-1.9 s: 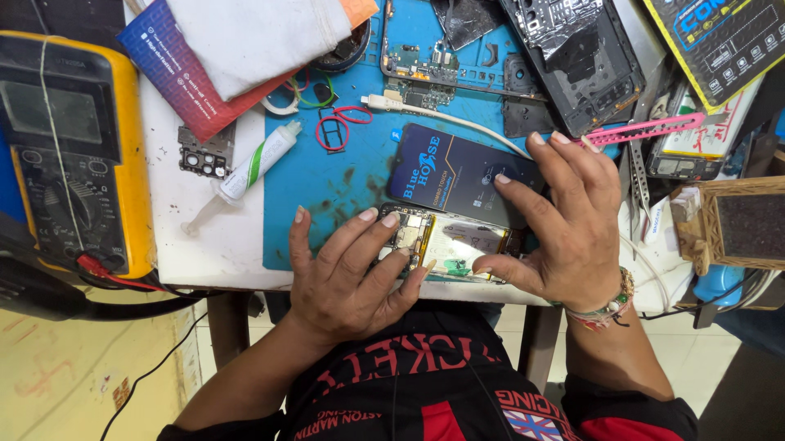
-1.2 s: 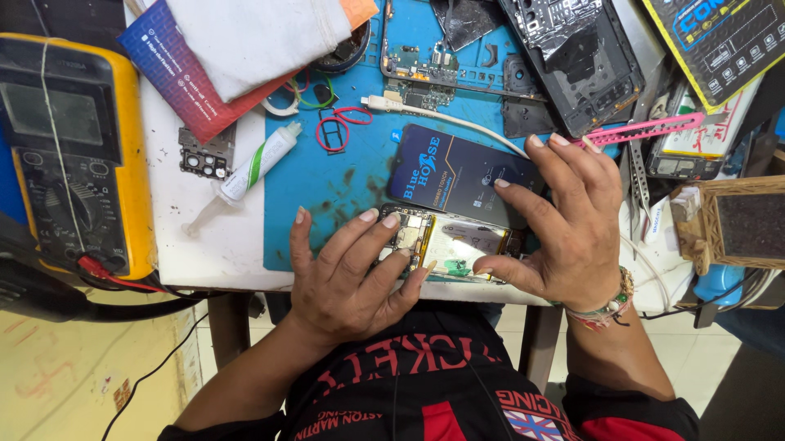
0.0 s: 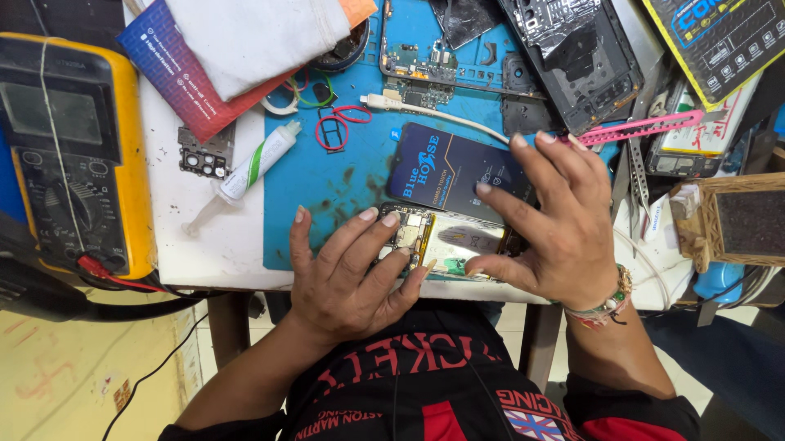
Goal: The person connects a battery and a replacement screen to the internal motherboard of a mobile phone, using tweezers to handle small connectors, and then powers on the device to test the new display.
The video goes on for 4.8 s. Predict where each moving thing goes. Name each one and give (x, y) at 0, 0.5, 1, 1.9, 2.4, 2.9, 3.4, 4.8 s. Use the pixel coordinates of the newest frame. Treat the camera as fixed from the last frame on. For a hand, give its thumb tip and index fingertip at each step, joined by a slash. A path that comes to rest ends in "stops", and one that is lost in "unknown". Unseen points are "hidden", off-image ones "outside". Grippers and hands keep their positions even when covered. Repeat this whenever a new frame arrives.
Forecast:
right hand: (461, 272)/(483, 190) (483, 252)/(517, 194) (495, 271)/(531, 207) (508, 263)/(534, 202) (515, 252)/(538, 197) (516, 244)/(535, 197) (520, 249)/(538, 209) (461, 241)/(463, 195)

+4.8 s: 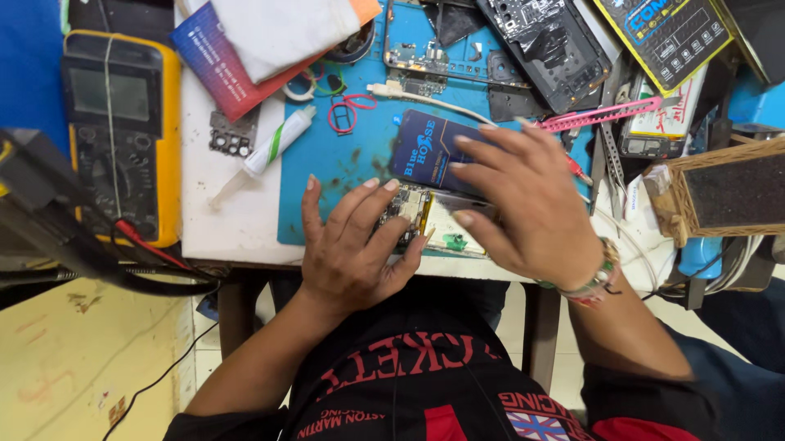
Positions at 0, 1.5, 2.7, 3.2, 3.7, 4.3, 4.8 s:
left hand: (418, 235)/(402, 222) (425, 245)/(409, 231) (423, 241)/(406, 225) (468, 230)/(403, 143) (473, 258)/(435, 188) (501, 277)/(467, 185) (465, 226)/(401, 146)
right hand: (461, 212)/(462, 168) (554, 166)/(527, 160) (525, 184)/(504, 175) (562, 161)/(542, 160) (568, 165)/(550, 160) stops

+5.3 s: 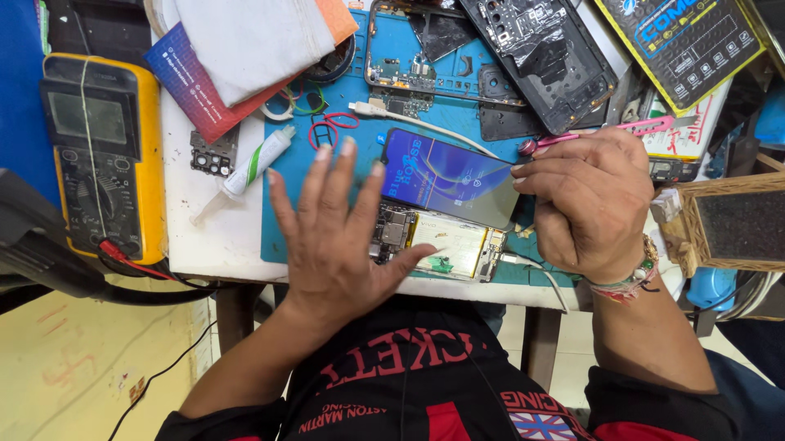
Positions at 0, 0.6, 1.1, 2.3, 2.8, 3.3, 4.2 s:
left hand: (433, 248)/(376, 171) (453, 293)/(424, 218) (408, 251)/(366, 236) (399, 244)/(367, 243) (403, 247)/(375, 241) (402, 248)/(382, 233) (401, 248)/(383, 232)
right hand: (549, 191)/(526, 185) (548, 190)/(527, 185) (537, 190)/(515, 185) (524, 192)/(500, 185) (518, 192)/(491, 178) (499, 202)/(473, 189) (489, 221)/(466, 218)

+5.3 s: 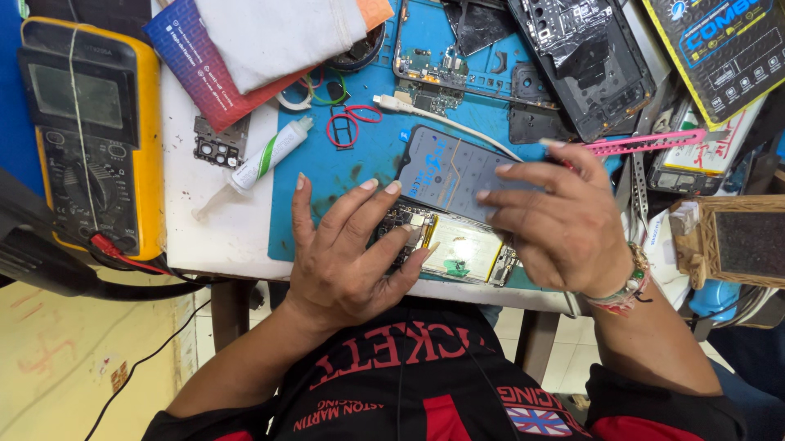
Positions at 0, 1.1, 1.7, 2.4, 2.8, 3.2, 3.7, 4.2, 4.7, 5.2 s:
right hand: (521, 224)/(498, 217) (524, 203)/(504, 151) (522, 218)/(496, 187) (562, 205)/(541, 192) (547, 215)/(524, 208) (551, 210)/(527, 204) (554, 207)/(531, 204) (548, 206)/(528, 205) (545, 209)/(525, 206) (526, 218)/(505, 202)

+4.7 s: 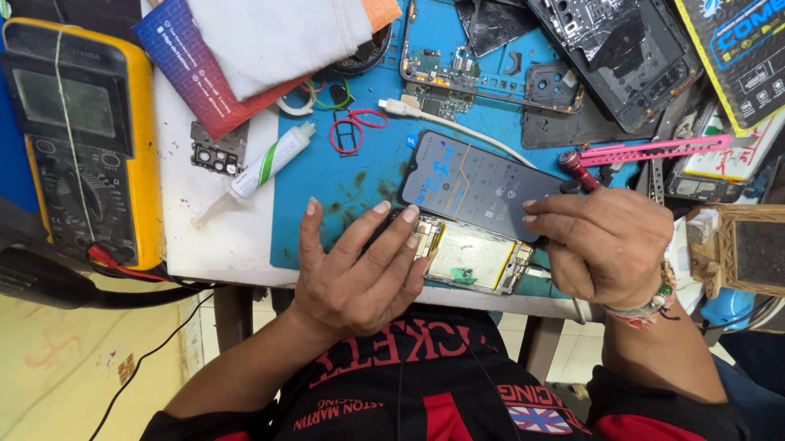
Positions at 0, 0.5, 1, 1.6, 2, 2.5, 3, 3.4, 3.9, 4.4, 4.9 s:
left hand: (421, 258)/(410, 235) (422, 257)/(411, 234) (431, 263)/(413, 231) (467, 308)/(448, 184) (469, 300)/(413, 187) (479, 295)/(443, 179) (478, 296)/(443, 182) (478, 293)/(445, 182) stops
right hand: (558, 224)/(537, 221) (537, 235)/(516, 218) (524, 240)/(505, 223) (526, 239)/(504, 221) (534, 234)/(512, 217) (541, 236)/(521, 217) (545, 231)/(527, 216) (545, 229)/(527, 215) (547, 224)/(532, 213) stops

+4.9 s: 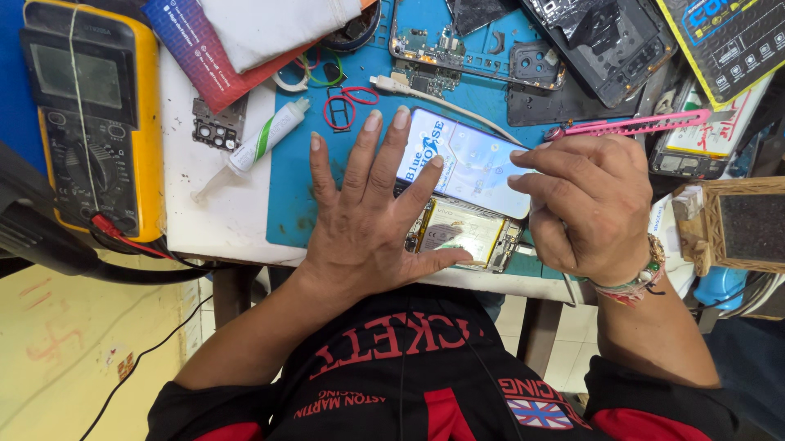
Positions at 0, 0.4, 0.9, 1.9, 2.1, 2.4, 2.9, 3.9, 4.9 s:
left hand: (471, 260)/(437, 155) (469, 265)/(427, 161) (436, 266)/(401, 221) (440, 271)/(419, 202) (442, 271)/(419, 201) (439, 271)/(416, 207) (439, 268)/(411, 217) (437, 261)/(414, 217) (435, 260)/(415, 213)
right hand: (540, 191)/(521, 181) (543, 195)/(525, 180) (553, 196)/(532, 179) (547, 197)/(524, 179) (547, 197)/(524, 179) (546, 195)/(526, 179) (548, 195)/(527, 179) (568, 173)/(546, 162) (560, 173)/(539, 165)

